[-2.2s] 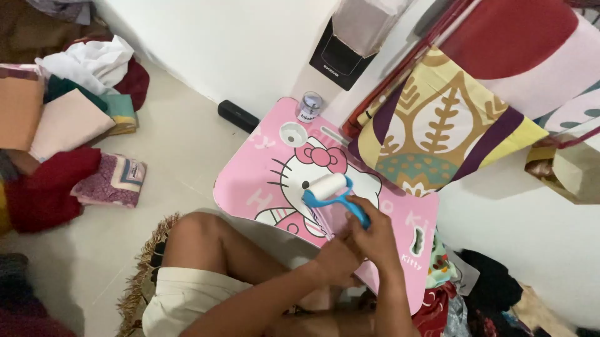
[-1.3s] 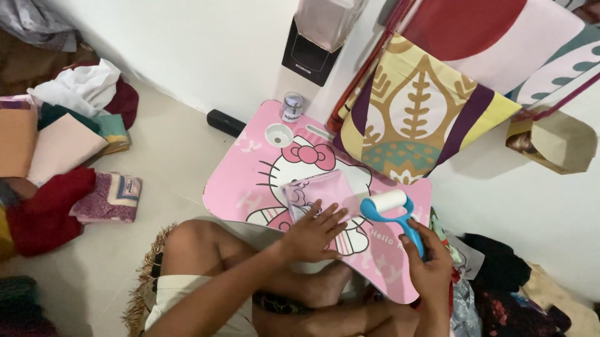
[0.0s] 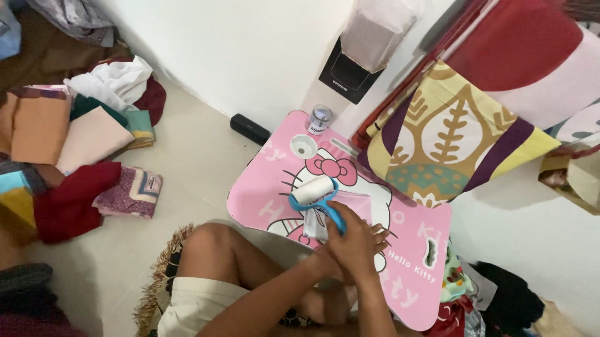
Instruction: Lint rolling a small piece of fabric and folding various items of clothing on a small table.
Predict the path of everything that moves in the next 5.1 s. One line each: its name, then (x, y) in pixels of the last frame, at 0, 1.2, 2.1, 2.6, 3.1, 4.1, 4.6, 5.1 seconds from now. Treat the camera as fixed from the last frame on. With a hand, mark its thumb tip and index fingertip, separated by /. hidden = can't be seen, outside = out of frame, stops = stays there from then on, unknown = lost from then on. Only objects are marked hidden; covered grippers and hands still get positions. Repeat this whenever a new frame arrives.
blue lint roller: (319, 198) (354, 219) (320, 216) (365, 226) (352, 220) (332, 209) (317, 208) (381, 227)
left hand: (349, 287)/(359, 250) (347, 293)/(356, 250) (358, 292)/(363, 261) (332, 266)/(328, 240) (327, 274)/(321, 247) (360, 300)/(362, 260) (348, 268)/(339, 246) (352, 291)/(343, 248)
right hand: (329, 222)/(328, 205) (359, 242)/(362, 226) (330, 238)/(328, 221) (371, 251)/(375, 235) (358, 239)/(362, 225) (342, 232)/(343, 214) (326, 232)/(326, 213) (388, 253)/(393, 236)

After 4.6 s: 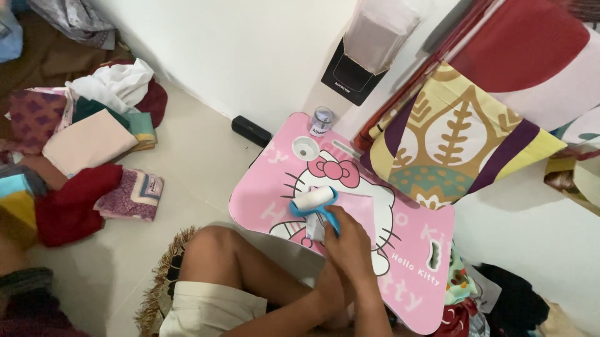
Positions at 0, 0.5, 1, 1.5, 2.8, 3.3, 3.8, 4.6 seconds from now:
blue lint roller: (318, 204) (383, 222) (360, 207) (337, 220) (449, 255) outside outside outside
left hand: (351, 263)/(341, 242) (356, 286)/(345, 243) (339, 278)/(335, 239) (327, 279)/(333, 244) (295, 243)/(296, 229) unknown
right hand: (328, 227)/(327, 209) (390, 247)/(395, 230) (362, 227)/(367, 212) (348, 248)/(349, 226) (455, 285)/(461, 268) outside outside/(598, 264) (412, 268)/(416, 265)

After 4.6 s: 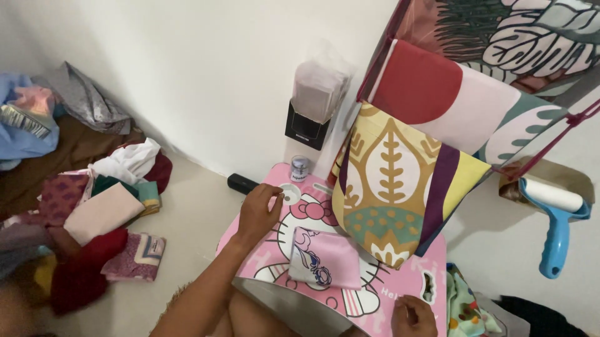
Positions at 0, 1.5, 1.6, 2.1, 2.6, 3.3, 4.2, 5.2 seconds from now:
left hand: (281, 198)/(280, 193) (293, 215)/(290, 209) (293, 193)/(291, 188) (300, 166)/(304, 159) (297, 164)/(298, 159) (293, 158)/(295, 154) (288, 155)/(293, 149) (288, 267)/(295, 259)
right hand: (400, 306)/(403, 303) (400, 305)/(403, 301) (402, 306)/(404, 302) (402, 307)/(402, 305) (398, 306)/(398, 304) (398, 300)/(398, 299) (395, 302)/(396, 300) (338, 289)/(341, 278)

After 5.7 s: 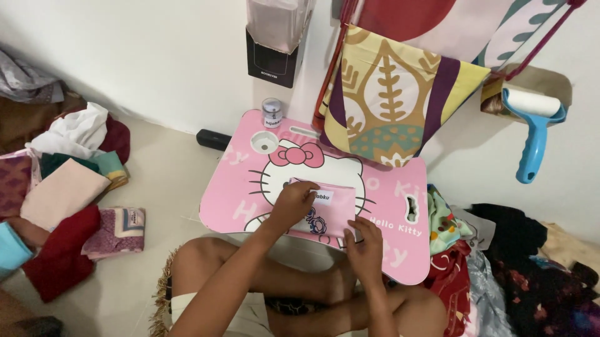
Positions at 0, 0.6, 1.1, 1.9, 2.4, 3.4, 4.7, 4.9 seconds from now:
folded pink patterned scarf: (325, 209) (326, 211) (326, 211) (320, 210) (320, 226) (325, 215) (322, 239) (323, 238)
white hijabku label: (321, 197) (322, 198) (322, 195) (322, 196) (321, 213) hidden hidden hidden
left hand: (312, 196)/(317, 190) (322, 204)/(318, 193) (325, 200)/(317, 190) (299, 246)/(299, 212) (283, 239)/(298, 221) (298, 207)/(292, 189) (306, 213)/(299, 192) (307, 212)/(300, 191)
right hand: (346, 234)/(349, 224) (340, 235)/(350, 222) (338, 235)/(349, 223) (322, 244)/(333, 208) (344, 261)/(336, 229) (347, 216)/(355, 214) (337, 257)/(357, 246) (338, 258)/(363, 246)

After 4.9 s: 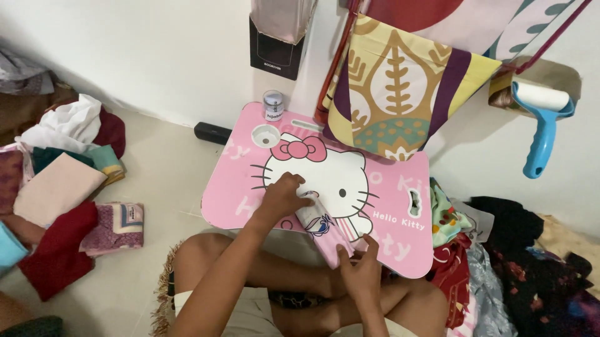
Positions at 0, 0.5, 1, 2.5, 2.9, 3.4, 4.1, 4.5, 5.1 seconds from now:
folded pink patterned scarf: (325, 229) (316, 236) (311, 238) (352, 210) (357, 209) (357, 208) (355, 209) (357, 210) (359, 214)
clear plastic bag: hidden hidden hidden hidden hidden hidden outside (241, 49) (223, 108)
left hand: (310, 204)/(302, 182) (309, 209)/(307, 186) (307, 209)/(305, 185) (302, 93)/(297, 84) outside outside outside (201, 97)/(200, 100) (231, 142)/(218, 148)
right hand: (341, 249)/(366, 237) (325, 268)/(337, 229) (310, 243)/(316, 202) (349, 225)/(359, 189) (354, 221)/(365, 190) (355, 219)/(365, 189) (355, 219)/(363, 189) (355, 221)/(364, 189) (357, 224)/(366, 193)

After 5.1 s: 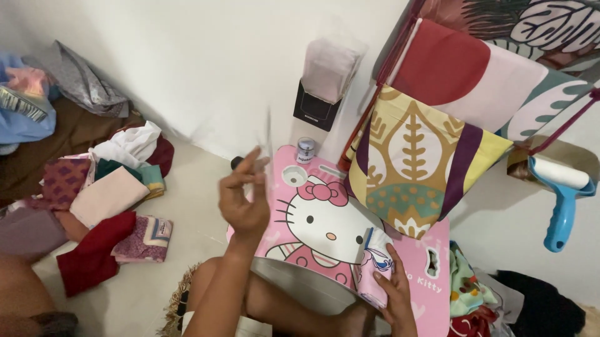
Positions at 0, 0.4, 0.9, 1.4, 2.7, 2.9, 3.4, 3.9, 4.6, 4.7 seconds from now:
folded pink patterned scarf: (377, 267) (379, 264) (378, 268) (377, 269) (341, 297) (341, 303) (337, 328) outside stops
clear plastic bag: (266, 150) (339, 231) (316, 235) (315, 239) (295, 231) (294, 241) (301, 259) (308, 266) (320, 270) (318, 269)
left hand: (268, 178)/(256, 182) (312, 244)/(312, 236) (318, 241)/(315, 233) (320, 237)/(322, 231) (299, 267)/(289, 252) (290, 273)/(283, 272) (300, 281)/(299, 280) (309, 290)/(314, 288) (315, 296)/(324, 296) (317, 294)/(325, 298)
right hand: (374, 277)/(386, 247) (377, 277)/(389, 247) (376, 280)/(388, 248) (377, 277)/(391, 249) (340, 311)/(345, 271) (339, 318)/(345, 276) outside/(342, 298) outside/(336, 307) outside/(331, 308) outside/(329, 309)

